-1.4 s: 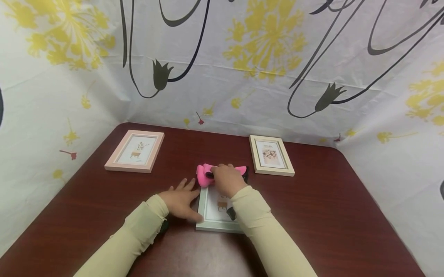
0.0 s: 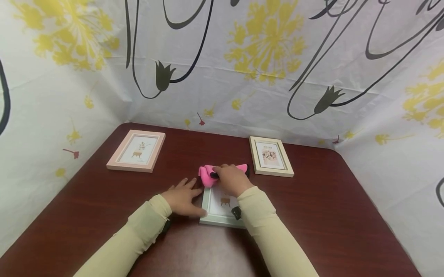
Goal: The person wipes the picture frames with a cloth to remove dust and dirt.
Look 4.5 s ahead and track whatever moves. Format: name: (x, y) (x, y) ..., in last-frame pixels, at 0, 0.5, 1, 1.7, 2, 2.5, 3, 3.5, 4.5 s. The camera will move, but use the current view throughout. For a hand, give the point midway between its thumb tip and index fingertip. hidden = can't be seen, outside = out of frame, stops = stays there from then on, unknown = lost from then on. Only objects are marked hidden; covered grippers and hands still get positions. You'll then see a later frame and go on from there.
pink cleaning cloth: (211, 175) (208, 199) (209, 175) (205, 199) (209, 176) (207, 198) (211, 200) (217, 210) (206, 219)
left hand: (208, 200) (205, 198) (205, 199) (205, 198) (206, 199) (204, 198) (204, 198) (203, 192) unknown
right hand: (221, 178) (217, 200) (219, 177) (215, 198) (219, 179) (216, 198) (221, 200) (226, 212) (218, 217)

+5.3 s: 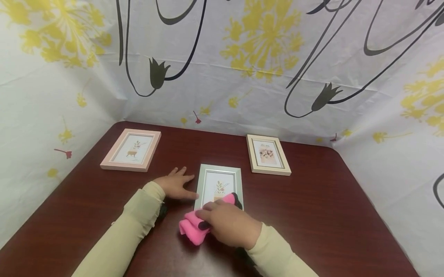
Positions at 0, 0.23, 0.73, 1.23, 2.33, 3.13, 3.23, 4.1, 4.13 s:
pink cleaning cloth: (197, 224) (207, 222) (228, 199) hidden (316, 189) stops
pale green picture frame: (219, 195) (219, 195) (219, 195) (219, 195) (279, 213) (287, 213) stops
right hand: (208, 221) (216, 221) (242, 201) unknown

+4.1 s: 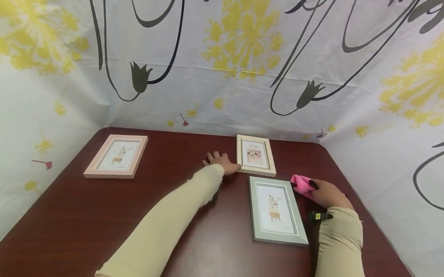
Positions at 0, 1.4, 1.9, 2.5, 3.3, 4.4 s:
pink cleaning cloth: (303, 185) (304, 185) (305, 171) (213, 190) (207, 214) (208, 204)
cream picture frame: (255, 155) (201, 191) (202, 195) stops
left hand: (236, 159) (183, 200) stops
right hand: (315, 188) (314, 187) (314, 176) (224, 187) (216, 211) (216, 201)

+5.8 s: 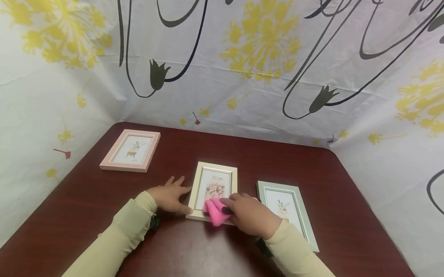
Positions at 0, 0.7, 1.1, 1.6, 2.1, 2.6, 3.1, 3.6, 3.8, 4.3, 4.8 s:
pink cleaning cloth: (219, 210) (222, 173) (222, 169) (198, 168) (218, 169) (201, 167) (214, 169) (202, 169) (198, 168) (200, 168) (192, 189)
right hand: (227, 208) (229, 173) (232, 169) (207, 170) (225, 171) (211, 171) (222, 172) (212, 171) (209, 169) (209, 171) (203, 192)

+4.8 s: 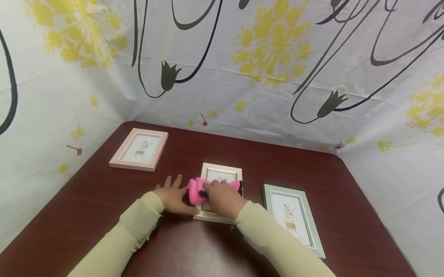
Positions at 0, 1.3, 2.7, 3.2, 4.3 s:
pink cleaning cloth: (200, 190) (200, 199) (202, 199) (222, 189) (214, 214)
left hand: (199, 198) (199, 197) (199, 198) (200, 184) (204, 185)
right hand: (210, 193) (213, 202) (214, 204) (232, 189) (225, 214)

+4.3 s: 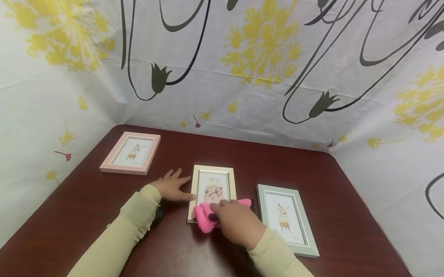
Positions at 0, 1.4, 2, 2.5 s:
pink cleaning cloth: (207, 215) (189, 220) (208, 217) (262, 173)
right hand: (218, 215) (200, 217) (217, 216) (267, 176)

